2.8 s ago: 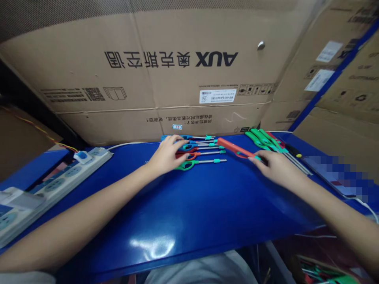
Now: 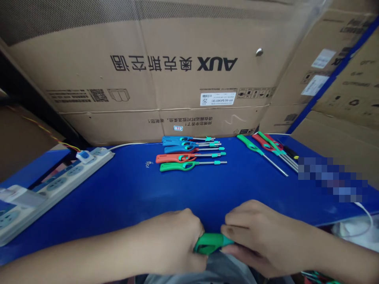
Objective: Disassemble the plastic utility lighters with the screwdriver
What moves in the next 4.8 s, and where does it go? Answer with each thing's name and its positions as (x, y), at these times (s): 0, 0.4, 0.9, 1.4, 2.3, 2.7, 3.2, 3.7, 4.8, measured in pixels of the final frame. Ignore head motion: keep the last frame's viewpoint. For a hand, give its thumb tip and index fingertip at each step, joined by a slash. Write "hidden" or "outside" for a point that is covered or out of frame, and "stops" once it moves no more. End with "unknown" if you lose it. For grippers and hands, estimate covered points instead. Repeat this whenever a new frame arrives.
green utility lighter: (210, 243) (192, 218) (188, 174) stops
green utility lighter: (253, 147) (253, 147) (253, 147) (252, 146) (206, 202) (203, 228) (200, 233) (173, 245) (188, 165)
left hand: (197, 264)/(185, 258) (188, 237)/(183, 226) (178, 179)/(181, 161) (182, 179)/(184, 162) (207, 212)/(210, 190) (205, 241)/(190, 245) (203, 247)/(192, 250) (176, 254)/(169, 252) (187, 171)/(189, 164)
right hand: (226, 248)/(233, 249) (233, 209)/(238, 215) (221, 170)/(222, 167) (259, 153)/(261, 152) (217, 205)/(217, 204) (215, 235)/(225, 232) (204, 245)/(213, 237) (226, 231)/(235, 236) (260, 147)/(263, 143)

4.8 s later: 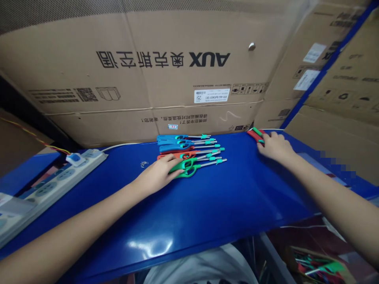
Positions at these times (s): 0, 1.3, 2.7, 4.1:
green utility lighter: (184, 164) (177, 172) stops
red utility lighter: (258, 138) (215, 213) (181, 163) (181, 163)
green utility lighter: (263, 140) (263, 140) (214, 177) (184, 146)
left hand: (183, 171)/(185, 163) (205, 215)/(198, 216) (213, 183)/(210, 170) (193, 146)/(196, 137)
right hand: (255, 144)/(258, 140) (219, 215)/(227, 214) (216, 179)/(218, 179) (265, 144)/(266, 144)

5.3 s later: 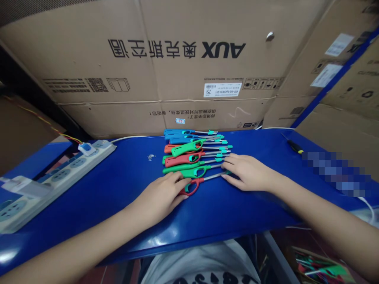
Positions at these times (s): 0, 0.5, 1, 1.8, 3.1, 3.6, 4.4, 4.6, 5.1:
dark red utility lighter: (188, 187) (191, 188) (191, 185) (189, 180) (187, 181) (184, 182) (171, 184) (178, 177) (181, 183)
metal lighter tube with wires: hidden hidden hidden hidden (214, 167) (217, 162) (199, 177) (200, 174) (205, 185)
left hand: (185, 195)/(193, 184) (195, 197)/(195, 183) (198, 193)/(196, 183) (195, 186)/(193, 173) (188, 185)/(189, 177) (181, 177)/(181, 179) (194, 177)/(191, 174) (189, 181)/(189, 171) (187, 191)/(186, 186)
right hand: (224, 176)/(227, 174) (203, 184)/(211, 180) (203, 183)/(208, 182) (203, 178)/(194, 176) (204, 169)/(207, 174) (214, 162)/(219, 168) (190, 189)/(190, 180) (201, 180)/(192, 178) (204, 190)/(201, 192)

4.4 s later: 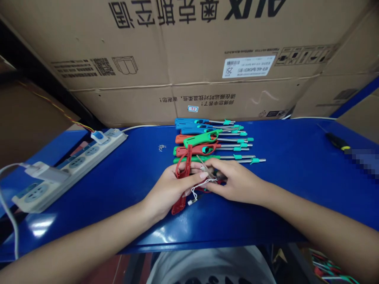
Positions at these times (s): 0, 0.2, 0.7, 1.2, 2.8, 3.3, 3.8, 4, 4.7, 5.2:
green utility lighter: (209, 167) (209, 167) (209, 167) (209, 167) (209, 167) (209, 169) (209, 172) (209, 171) (211, 181) (210, 177)
dark red utility lighter: (184, 181) (191, 173) (193, 179) (199, 180) (190, 189) (138, 141) (141, 136) stops
metal lighter tube with wires: (216, 174) (217, 170) (221, 183) (283, 130) (289, 129) (299, 133) stops
left hand: (210, 173)/(205, 168) (203, 177)/(203, 165) (200, 186)/(198, 181) (192, 187)/(201, 180) (180, 195)/(189, 190) (135, 145)/(139, 141) unknown
right hand: (203, 185)/(204, 175) (216, 175)/(205, 173) (218, 187)/(215, 189) (268, 132)/(264, 130) (285, 131)/(282, 126) (228, 166)/(225, 160) (226, 175)/(223, 166) (229, 170)/(229, 169) (225, 178)/(225, 174) (221, 179)/(218, 177)

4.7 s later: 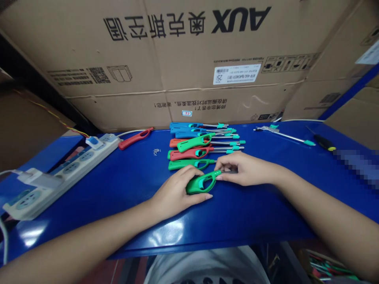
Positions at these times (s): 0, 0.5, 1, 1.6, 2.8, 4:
green utility lighter: (203, 183) (201, 180) (205, 191) (199, 183) (191, 184) (193, 182)
left hand: (211, 198)/(205, 178) (210, 190)/(204, 175) (186, 159)/(187, 157) (206, 194)/(198, 182) (203, 167)/(199, 167) (202, 167)/(199, 170)
right hand: (216, 180)/(217, 177) (213, 181)/(210, 179) (213, 174)/(213, 178) (214, 177)/(215, 176) (210, 166)/(211, 167) (215, 166)/(202, 164)

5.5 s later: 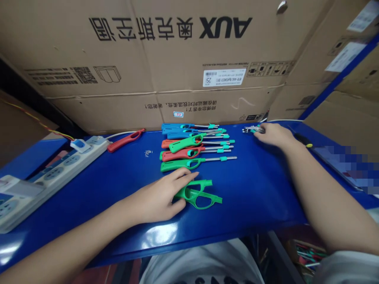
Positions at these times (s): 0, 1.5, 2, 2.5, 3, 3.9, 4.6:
green utility lighter: (195, 193) (170, 167) (132, 142) (133, 141) (131, 144) (126, 147) (126, 147)
green utility lighter: (187, 164) (191, 172) (195, 183) (194, 184) (193, 184) (197, 180) (196, 168)
metal lighter tube with wires: (261, 130) (269, 130) stops
left hand: (182, 199)/(201, 174) (163, 175)/(166, 167) (130, 148)/(126, 145) (132, 146)/(131, 139) (128, 149)/(127, 148) (194, 187)/(197, 177) (192, 177)/(193, 166)
right hand: (254, 132)/(258, 133) (208, 169)/(206, 167) (204, 194)/(205, 176) (204, 192)/(201, 177) (204, 189)/(198, 178) (202, 190)/(205, 176) (207, 167)/(209, 171)

